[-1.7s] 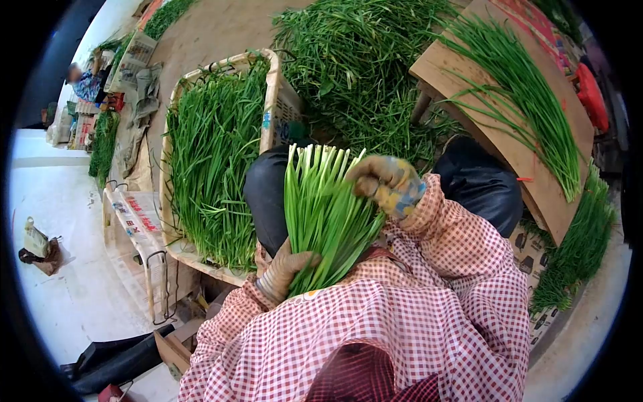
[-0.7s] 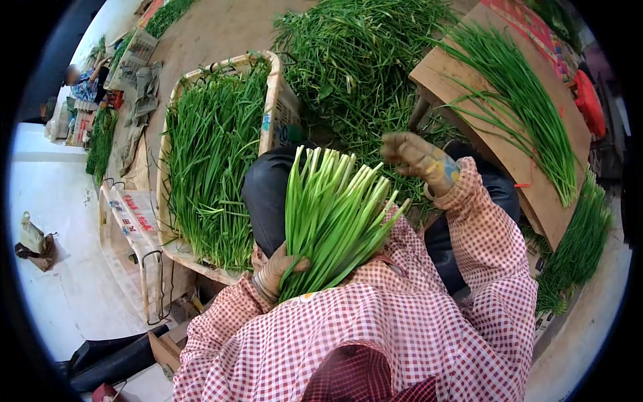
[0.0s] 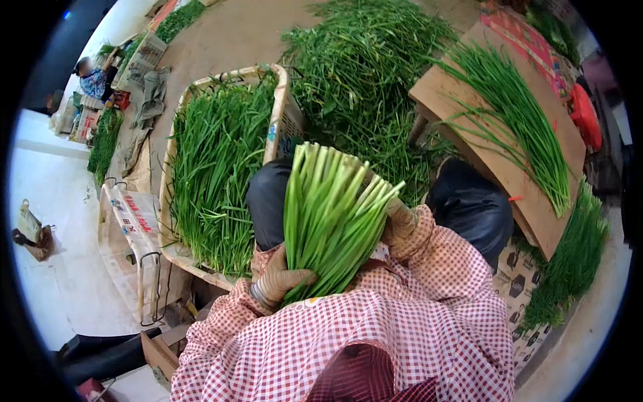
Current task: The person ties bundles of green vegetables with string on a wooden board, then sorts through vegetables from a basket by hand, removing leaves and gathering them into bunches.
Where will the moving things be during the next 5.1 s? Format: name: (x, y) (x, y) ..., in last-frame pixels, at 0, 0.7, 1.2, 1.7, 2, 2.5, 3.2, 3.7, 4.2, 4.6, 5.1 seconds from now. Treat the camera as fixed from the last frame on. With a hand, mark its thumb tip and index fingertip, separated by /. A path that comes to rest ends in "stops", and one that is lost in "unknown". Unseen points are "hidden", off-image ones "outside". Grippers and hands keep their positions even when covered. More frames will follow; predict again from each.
large bunch of garlic chives: (328, 219) (339, 223) (352, 242) (392, 159) (385, 45) (343, 84) (459, 116) (415, 96) (393, 111) (389, 108) (375, 83)
left hand: (313, 274)/(315, 236) (344, 219)/(343, 186) (373, 259)/(368, 205) (345, 261)/(356, 239) (329, 264)/(332, 246) (401, 73)/(449, 92) (451, 196)/(448, 173) (426, 195)/(425, 179) (407, 217)/(401, 174) (407, 224)/(395, 183) (390, 169)/(383, 147)
right hand: (399, 203)/(351, 172) (397, 182)/(377, 147) (380, 184)/(381, 164) (485, 67)/(470, 72) outside (440, 52)/(463, 54) (464, 198)/(459, 192) (429, 194)/(432, 188) (400, 172)/(404, 150) (386, 181)/(400, 152) (369, 169)/(368, 157)

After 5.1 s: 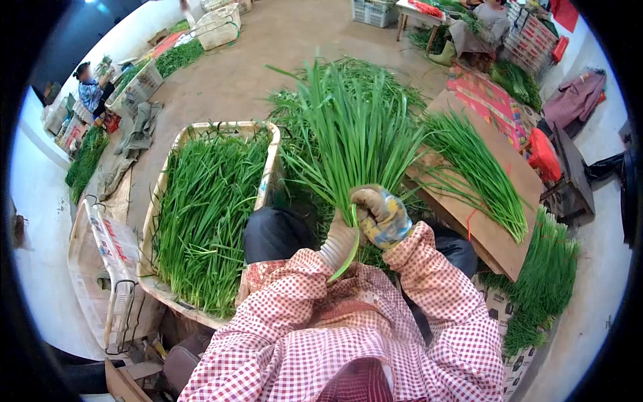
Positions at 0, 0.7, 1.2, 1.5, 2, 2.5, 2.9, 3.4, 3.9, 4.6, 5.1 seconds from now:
large bunch of garlic chives: (357, 146) (173, 114) (220, 183) (228, 184) (228, 185) (282, 179) (442, 190) (493, 154) (507, 162) (492, 157) (492, 161)
left hand: (366, 216)/(360, 199) (236, 136)/(233, 126) (291, 187)/(292, 181) (333, 196)/(329, 188) (306, 187)/(324, 177) (288, 192)/(308, 174) (414, 165)/(430, 157) (472, 114)/(481, 117) (408, 84)/(412, 86) (496, 219)/(523, 194) (496, 217)/(513, 192)
right hand: (355, 209)/(355, 199) (396, 243)/(398, 237) (295, 183)/(309, 165) (288, 211)/(290, 179) (292, 187)/(293, 174) (376, 240)/(358, 185) (476, 256)/(480, 219) (515, 205)/(518, 180) (513, 216)/(518, 189) (507, 231)/(515, 206) (508, 235)/(522, 210)

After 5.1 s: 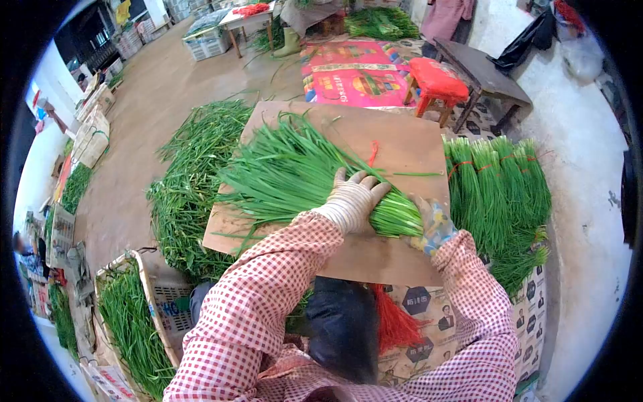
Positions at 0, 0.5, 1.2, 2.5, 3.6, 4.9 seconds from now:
large bunch of garlic chives: (311, 183) (303, 181) (311, 188) (304, 187) (290, 192) (290, 192)
left hand: (373, 234)/(385, 184) (364, 231)/(379, 187) (332, 168)/(328, 159) (187, 130)/(185, 133) (281, 317)/(287, 289) (168, 387)/(166, 383)
right hand: (406, 242)/(414, 195) (380, 241)/(387, 183) (380, 242)/(385, 187) (379, 241)/(383, 190) (367, 232)/(361, 181) (161, 389)/(151, 386)

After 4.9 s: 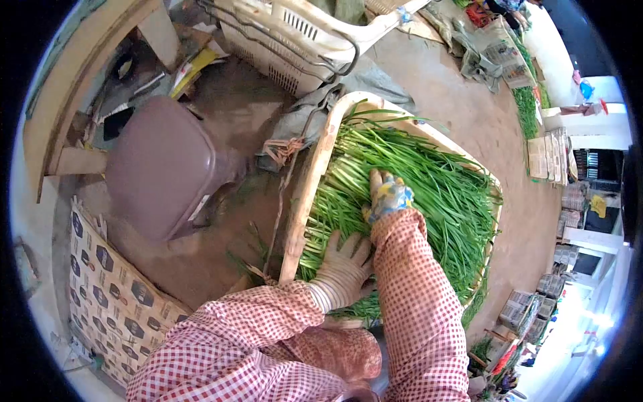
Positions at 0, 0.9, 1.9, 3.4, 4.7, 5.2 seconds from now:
smaller bunch of garlic chives: (387, 191) (389, 194) (394, 273) outside (461, 386) (460, 381)
left hand: (375, 285)/(374, 254) (379, 275)/(380, 250) (398, 264)/(395, 246) (450, 276)/(472, 260) outside/(424, 398) (412, 386)/(417, 379)
right hand: (367, 208)/(377, 173) (377, 208)/(397, 167) (364, 263)/(387, 225) outside outside (425, 398)/(431, 396)

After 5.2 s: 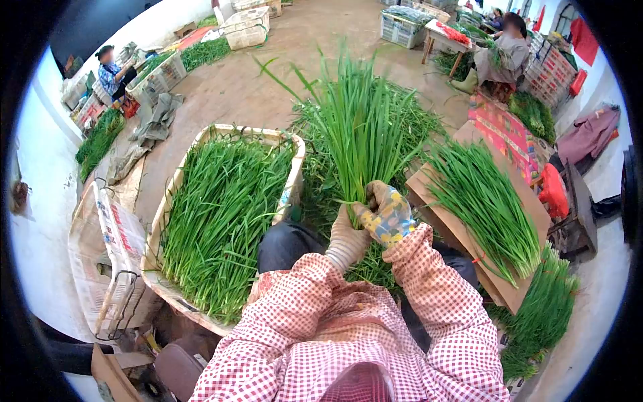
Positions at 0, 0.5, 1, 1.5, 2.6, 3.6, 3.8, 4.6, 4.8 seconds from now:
smaller bunch of garlic chives: (357, 146) (379, 171) (391, 173) (405, 185) (341, 262) (348, 290) (347, 286) (343, 289) (347, 292)
left hand: (366, 214)/(366, 204) (371, 236)/(380, 222) (374, 266)/(386, 245) (340, 249)/(347, 207) (360, 227)/(370, 221) (344, 333)/(335, 287) (348, 329)/(337, 286) (338, 326)/(325, 291) (342, 327)/(332, 292)
right hand: (355, 210)/(365, 194) (328, 255)/(329, 241) (405, 231)/(395, 214) (410, 194)/(397, 179) (335, 307)/(322, 283) (445, 179)/(441, 180) (403, 239)/(409, 204) (391, 216)/(393, 215) (366, 239)/(368, 200)

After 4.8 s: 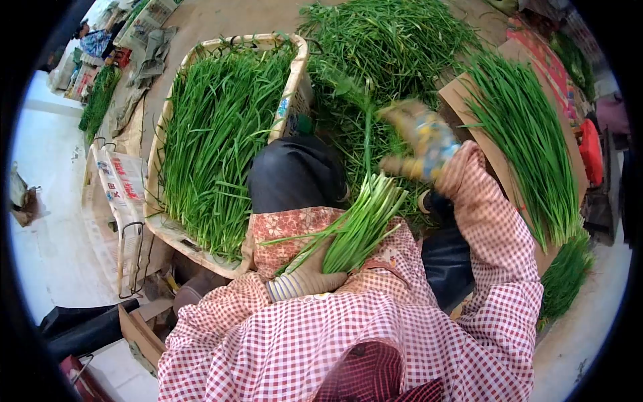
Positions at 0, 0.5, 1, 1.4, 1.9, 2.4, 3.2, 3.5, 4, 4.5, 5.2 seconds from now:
smaller bunch of garlic chives: (358, 231) (354, 230) (355, 234) (339, 230) (341, 229) (344, 228) (337, 226) (340, 230) (338, 237) (338, 237) (350, 233)
left hand: (347, 277)/(339, 228) (340, 284)/(335, 233) (333, 267)/(341, 233) (324, 257)/(338, 247) (329, 254)/(338, 236) (332, 245)/(344, 237) (316, 241)/(339, 247) (317, 247)/(337, 246) (311, 243)/(333, 244) (309, 248)/(330, 247) (328, 247)/(345, 238)
right hand: (383, 166)/(388, 111) (364, 132)/(365, 133) (387, 149)/(383, 154) (438, 116)/(426, 121) (364, 213)/(360, 167) (370, 182)/(363, 174) (371, 193)/(368, 178) (363, 212)/(372, 153) (373, 209)/(369, 150) (392, 198)/(389, 186) (384, 165)/(372, 138)

